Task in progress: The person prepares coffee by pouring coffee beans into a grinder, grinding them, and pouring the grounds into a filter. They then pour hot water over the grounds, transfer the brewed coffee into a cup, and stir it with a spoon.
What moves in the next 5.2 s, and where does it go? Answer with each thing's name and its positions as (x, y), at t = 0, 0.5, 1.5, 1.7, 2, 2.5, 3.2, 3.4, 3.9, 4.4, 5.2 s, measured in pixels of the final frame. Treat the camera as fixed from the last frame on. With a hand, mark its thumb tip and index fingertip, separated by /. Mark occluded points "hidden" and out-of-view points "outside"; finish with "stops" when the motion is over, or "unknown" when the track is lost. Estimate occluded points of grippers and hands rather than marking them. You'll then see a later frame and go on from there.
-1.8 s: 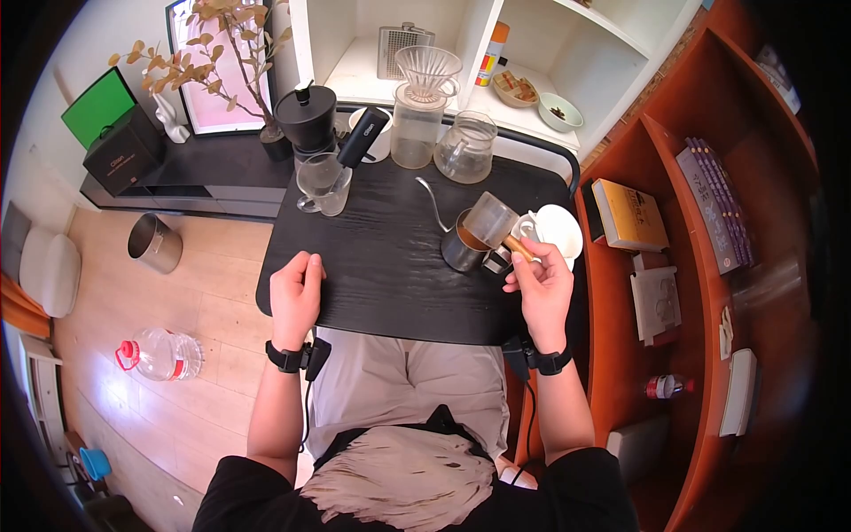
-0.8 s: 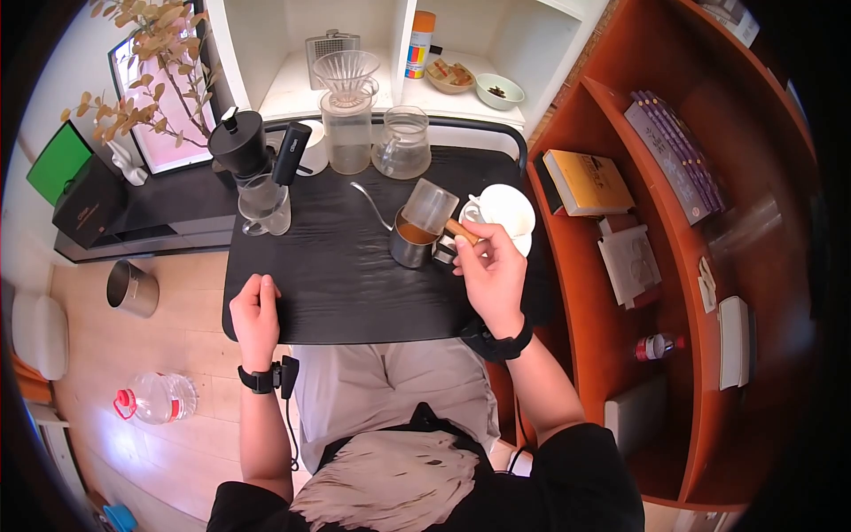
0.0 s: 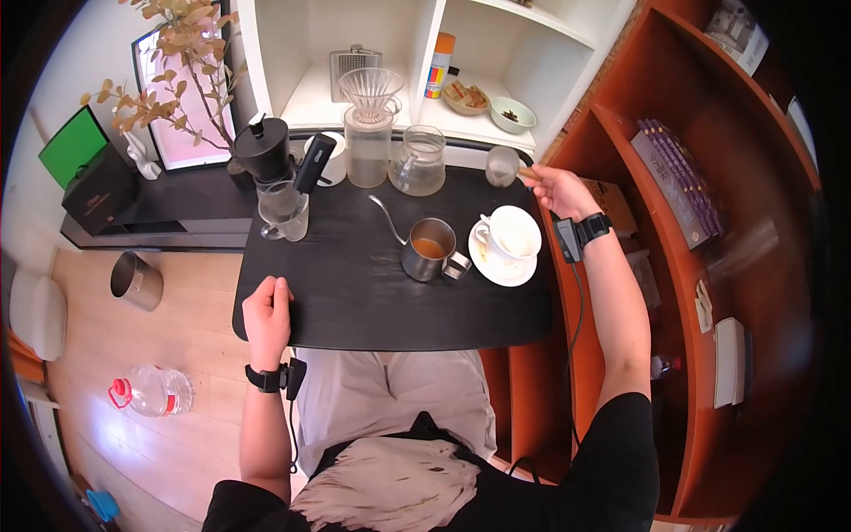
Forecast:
small glass cup with wooden handle: (503, 166) (473, 182) stops
steel gooseneck kettle: (428, 250) (428, 250) (428, 250) (428, 250) (422, 246) (421, 247) (419, 247) (419, 247) (417, 255) (387, 282) (408, 304)
white coffee cup: (512, 235) (512, 235) (512, 235) (512, 235) (512, 235) (512, 235) (512, 235) (510, 236) (483, 235) (443, 229) (428, 233)
white saucer: (503, 251) (503, 251) (503, 251) (503, 251) (503, 251) (503, 251) (502, 251) (503, 252) (477, 252) (439, 246) (410, 263)
white spoon: (485, 225) (485, 225) (485, 225) (485, 225) (485, 225) (485, 225) (485, 225) (485, 225) (458, 218) (415, 206) (409, 217)
left hand: (281, 278)/(284, 300) (282, 279)/(285, 301) (286, 277)/(287, 298) (287, 276)/(287, 298) (287, 278)/(283, 299) (286, 279)/(283, 296) (380, 286)/(377, 293) (442, 285)/(436, 279) (430, 285)/(423, 303) (384, 315)/(383, 330) (427, 353)/(432, 343)
right hand: (533, 165)/(530, 174) (502, 176)/(496, 184) (506, 275)/(500, 266) (471, 281)/(470, 268) (440, 278)/(431, 287) (446, 278)/(441, 296) (539, 260)/(533, 257) (533, 262)/(530, 257) (506, 271)/(509, 254) (477, 266)/(475, 247) (439, 325)/(437, 331)

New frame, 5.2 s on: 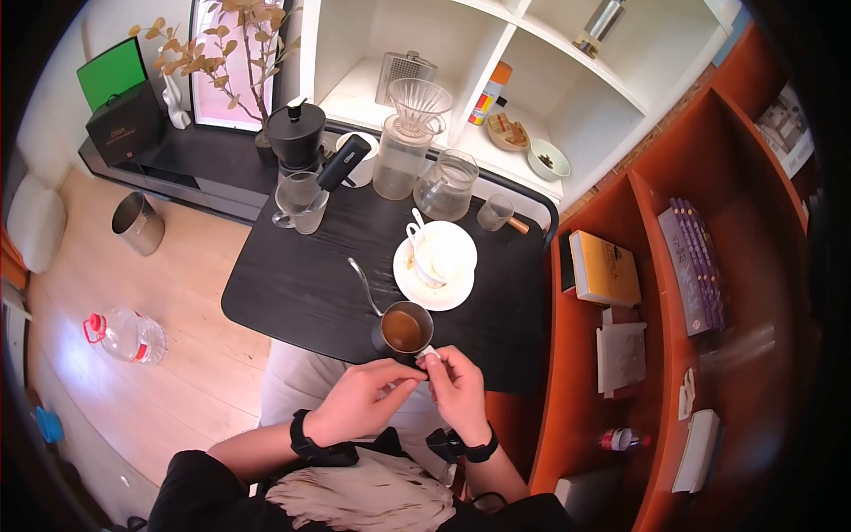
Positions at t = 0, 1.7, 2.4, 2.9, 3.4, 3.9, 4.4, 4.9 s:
steel gooseneck kettle: (403, 330) (512, 299) (514, 299) (506, 302) (501, 299) (499, 300) (498, 303) (490, 299)
white coffee cup: (441, 254) (441, 254) (441, 254) (416, 278) (400, 280) stops
white spoon: (420, 225) (420, 225) (420, 225) (420, 225) (420, 225) (382, 259) (410, 257) (410, 257)
left hand: (410, 382)/(416, 373) (347, 297)/(338, 283) (355, 235)/(357, 237) (356, 268)/(356, 278) (358, 272)/(356, 281) (368, 240)/(360, 247) (394, 234)/(383, 235) (344, 260)/(348, 272)
right hand: (428, 357)/(424, 361) (519, 323)/(507, 333) (520, 322)/(508, 337) (520, 322)/(508, 338) (519, 318)/(508, 335) (520, 317)/(510, 337) (521, 318)/(511, 339) (513, 314)/(504, 334)

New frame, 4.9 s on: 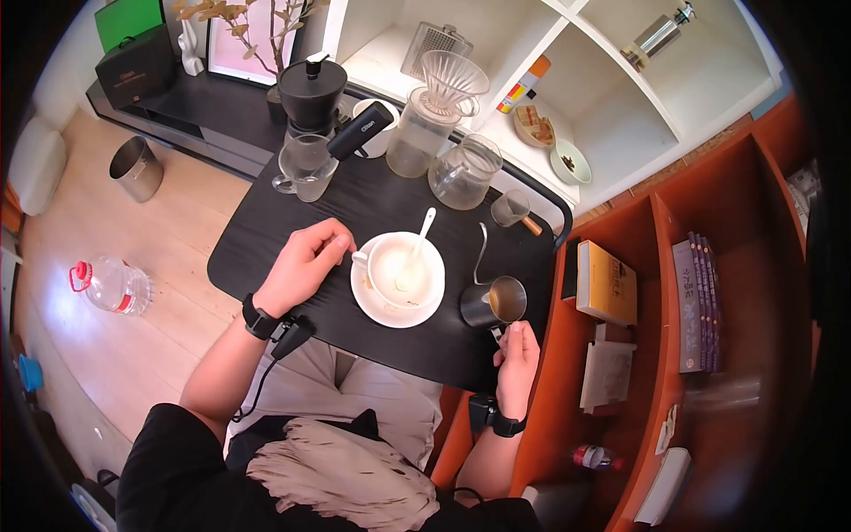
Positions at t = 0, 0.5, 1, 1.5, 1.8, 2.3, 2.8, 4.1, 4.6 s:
steel gooseneck kettle: (495, 302) (490, 294) (505, 299) (506, 318) (498, 321) (495, 312) (486, 309) (499, 314) (477, 289)
left hand: (346, 239)/(348, 251) (344, 242)/(347, 251) (343, 256)/(352, 250) (331, 251)/(342, 246) (349, 263)/(355, 255) stops
right hand: (515, 320)/(502, 339) (514, 316)/(501, 332) (544, 323)/(530, 339) (560, 336)/(548, 354) (551, 333)/(542, 351) (547, 319)/(542, 341) (538, 310)/(538, 332) (545, 318)/(546, 338) (513, 289)/(528, 312)

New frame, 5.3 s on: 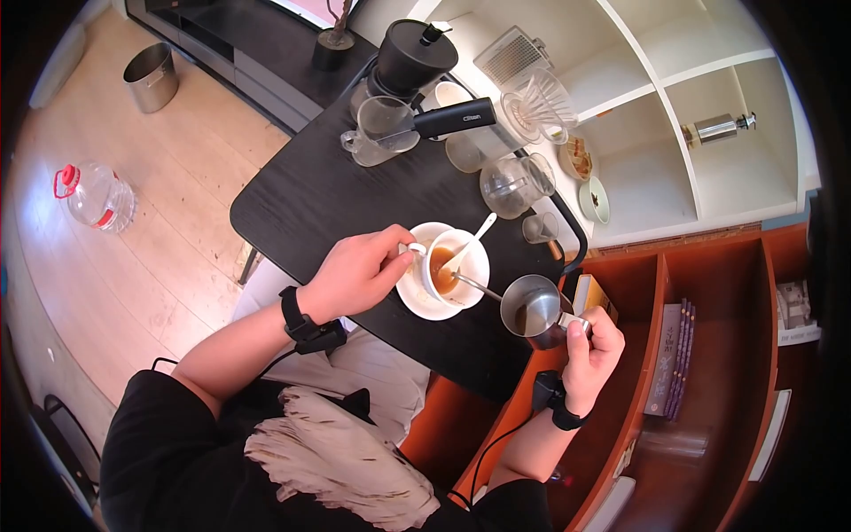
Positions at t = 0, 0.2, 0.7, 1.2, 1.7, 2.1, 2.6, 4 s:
steel gooseneck kettle: (536, 311) (536, 312) (534, 313) (534, 312) (534, 312) (538, 307) (536, 303) (544, 288)
right hand: (566, 322)/(574, 339) (567, 322)/(575, 338) (564, 321)/(573, 336) (563, 320)/(572, 336) (562, 320)/(573, 333) (565, 312)/(578, 324) (565, 307)/(581, 318) (578, 277)/(597, 295)

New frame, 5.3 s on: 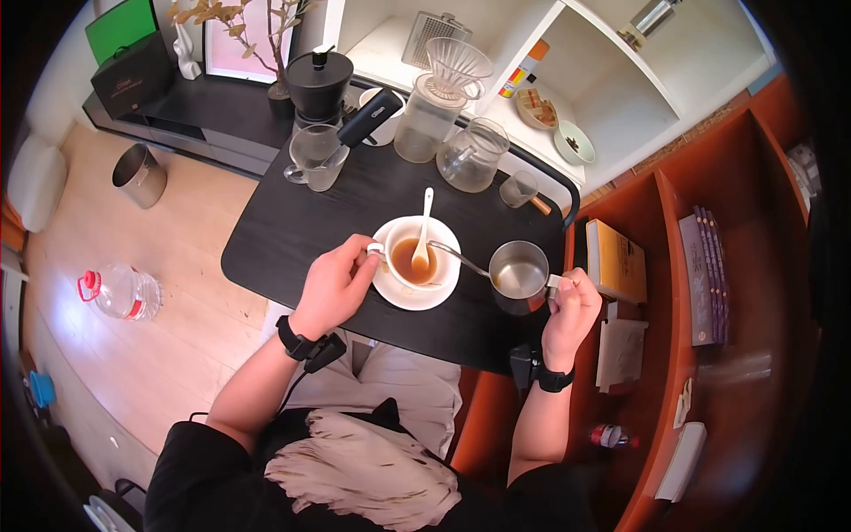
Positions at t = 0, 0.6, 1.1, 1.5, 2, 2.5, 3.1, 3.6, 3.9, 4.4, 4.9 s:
steel gooseneck kettle: (520, 277) (510, 263) (560, 266) (578, 244) (559, 221) stops
white coffee cup: (416, 255) (416, 256) (417, 256) (423, 258) (426, 262) (433, 259) stops
white spoon: (424, 229) (424, 229) (424, 229) (424, 229) (424, 229) (424, 229) (439, 233) (450, 231) (443, 230) (443, 230) (444, 238)
left hand: (375, 257)/(375, 251) (374, 257)/(374, 250) (376, 258)/(374, 251) (374, 258)/(374, 253) (371, 253)/(373, 251) (391, 224)/(377, 229) (381, 236)/(379, 237) (381, 234)/(376, 238) (378, 230)/(376, 238) (378, 230)/(376, 236) (374, 204)/(363, 216)
right hand: (564, 276)/(558, 301) (540, 268)/(551, 289) (605, 280)/(592, 302) (591, 265)/(580, 281) (574, 234)/(563, 246) (488, 201)/(484, 199) (444, 209)/(434, 210) (464, 213)/(453, 211) (459, 217)/(448, 212) (463, 221)/(458, 219) (462, 228)/(457, 229)

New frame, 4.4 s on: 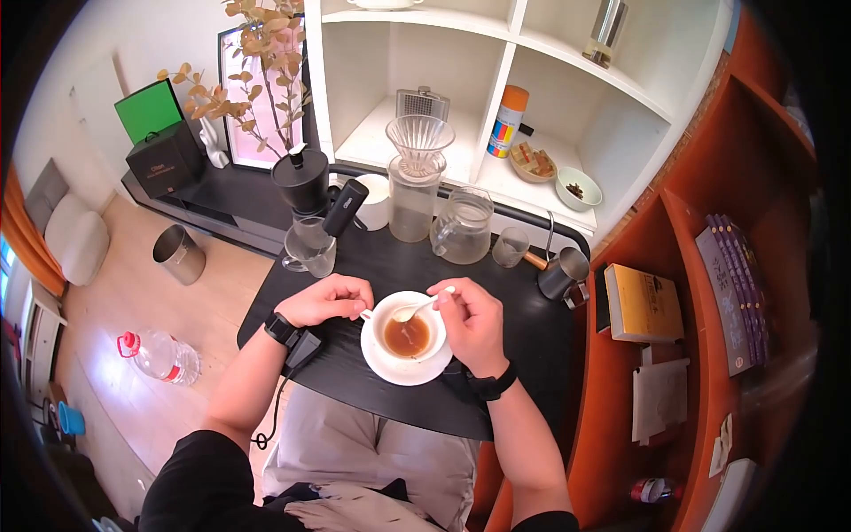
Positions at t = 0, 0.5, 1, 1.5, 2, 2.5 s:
white spoon: (422, 305) (418, 312) (418, 313) (436, 316) stops
left hand: (364, 309)/(365, 315) (361, 286)/(353, 297) (370, 302)/(363, 309) stops

